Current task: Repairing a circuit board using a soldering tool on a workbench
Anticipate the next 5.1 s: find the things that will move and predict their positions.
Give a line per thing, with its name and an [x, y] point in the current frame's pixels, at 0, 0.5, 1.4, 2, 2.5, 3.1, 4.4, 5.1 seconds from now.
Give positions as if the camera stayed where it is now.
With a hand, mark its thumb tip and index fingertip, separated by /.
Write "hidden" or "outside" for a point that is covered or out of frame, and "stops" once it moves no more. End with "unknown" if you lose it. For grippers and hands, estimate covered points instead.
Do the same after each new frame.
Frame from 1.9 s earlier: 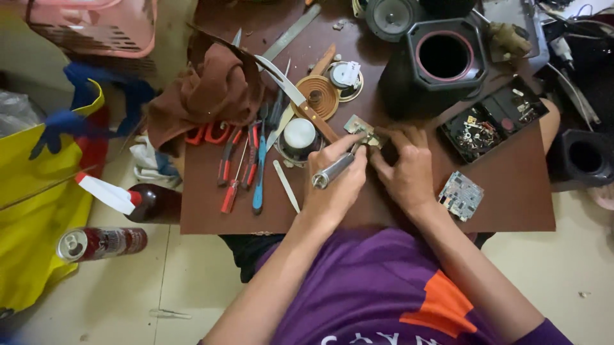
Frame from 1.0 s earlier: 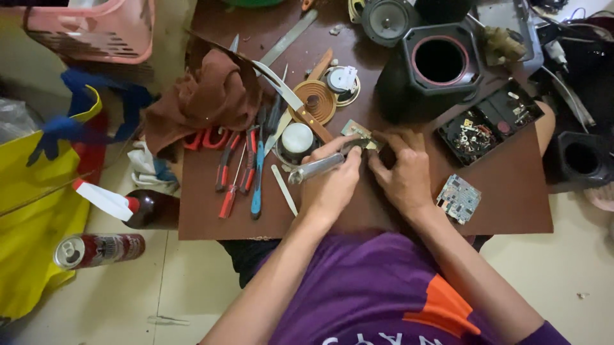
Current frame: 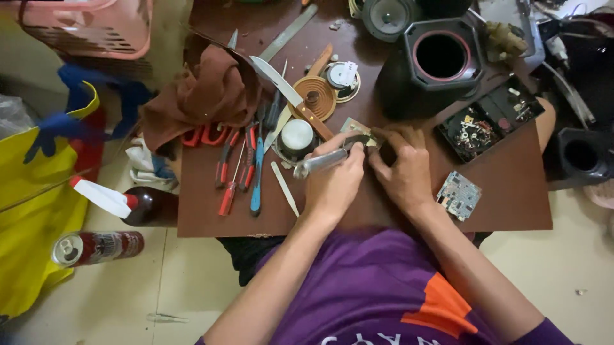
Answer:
silver-handled metal tool: [329, 159] [330, 159] [327, 160] [344, 163] [361, 185] [383, 195] [337, 156] [364, 146]
left hand: [359, 144]/[365, 135] [358, 146]/[363, 137] [358, 149]/[362, 142] [362, 148]/[369, 138] [367, 163]/[373, 147] [365, 175]/[376, 148] [362, 146]/[367, 137] [372, 152]/[379, 141]
right hand: [369, 152]/[372, 133] [369, 152]/[372, 133] [372, 152]/[373, 134] [371, 154]/[374, 133] [373, 153]/[374, 133] [373, 155]/[375, 134] [368, 161]/[374, 119] [367, 167]/[380, 125]

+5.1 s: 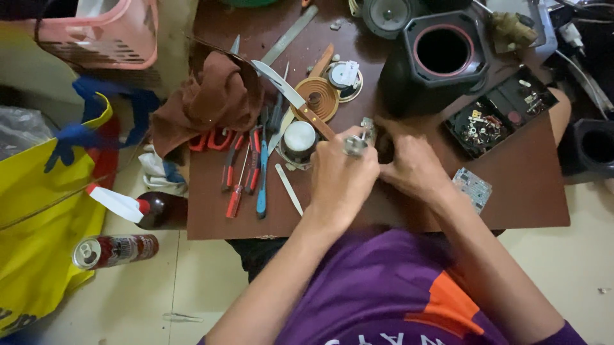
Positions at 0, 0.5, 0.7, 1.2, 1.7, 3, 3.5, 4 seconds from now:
silver-handled metal tool: [358, 145] [350, 151] [349, 147] [349, 145] [339, 141] [337, 137] [337, 135] [349, 129]
left hand: [366, 150]/[373, 139] [360, 147]/[371, 138] [358, 146]/[368, 134] [362, 145]/[368, 139] [355, 142]/[360, 132] [357, 136]/[362, 129] [358, 135]/[365, 126] [365, 140]/[364, 140]

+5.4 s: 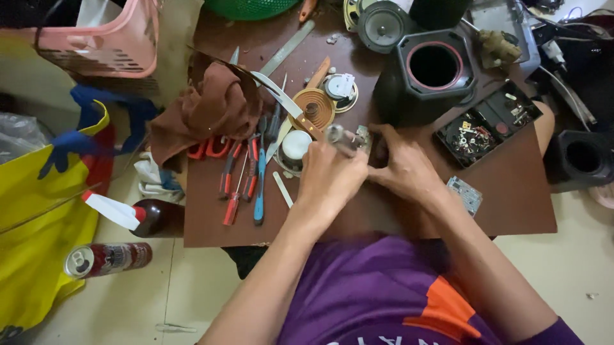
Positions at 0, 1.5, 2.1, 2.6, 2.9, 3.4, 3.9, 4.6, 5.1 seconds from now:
silver-handled metal tool: [345, 145] [342, 153] [307, 171] [279, 168] [248, 163] [225, 141] [242, 133] stops
small rectangular circuit board: [365, 140] [360, 140] [357, 140] [371, 132] [368, 129] [365, 128] [365, 134] [364, 153] [365, 156]
metal tweezers: [284, 192] [284, 192] [284, 192] [284, 192] [284, 192] [284, 192] [299, 178] [323, 157] [346, 167]
left hand: [357, 148]/[359, 150] [354, 150]/[362, 143] [344, 150]/[335, 152] [289, 146]/[309, 158] [251, 126]/[268, 143] [254, 78]/[266, 83] [310, 199]/[290, 189] [326, 176]/[330, 167] [364, 160]/[360, 157]
right hand: [360, 168]/[373, 133] [353, 172]/[371, 134] [380, 156]/[369, 132] [377, 152]/[388, 131] [376, 152]/[385, 135] [378, 149]/[386, 136] [368, 158]/[377, 150] [370, 165]/[380, 137] [362, 168]/[367, 148]

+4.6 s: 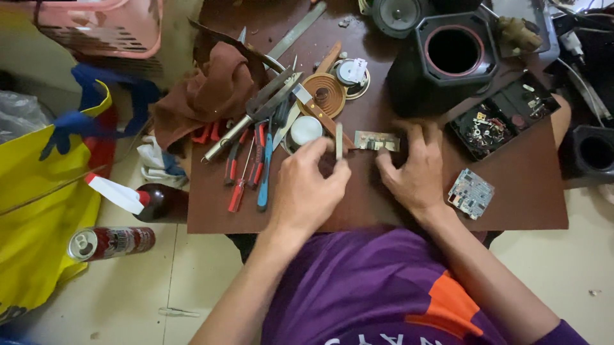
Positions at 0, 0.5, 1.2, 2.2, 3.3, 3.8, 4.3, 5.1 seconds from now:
metal tweezers: [339, 144] [364, 154] [375, 176] [376, 170] [366, 168] stops
left hand: [339, 164]/[342, 155] [380, 148]/[376, 145] [372, 167]/[374, 162] [374, 159]/[369, 159] stops
right hand: [382, 154]/[395, 125] [374, 158]/[380, 136] stops

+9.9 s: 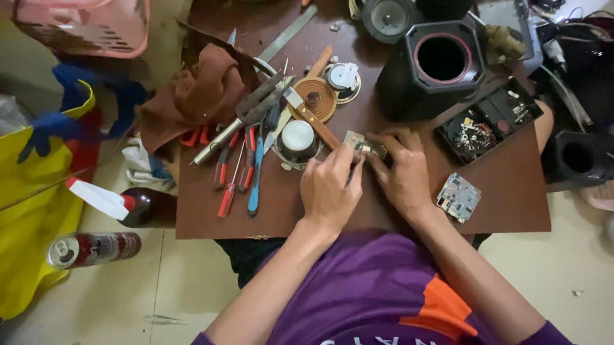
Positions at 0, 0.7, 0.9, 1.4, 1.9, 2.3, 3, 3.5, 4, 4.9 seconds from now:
metal tweezers: [352, 172] [354, 169] [357, 167] [363, 179] [360, 178] [356, 177] [353, 174] [343, 164] stops

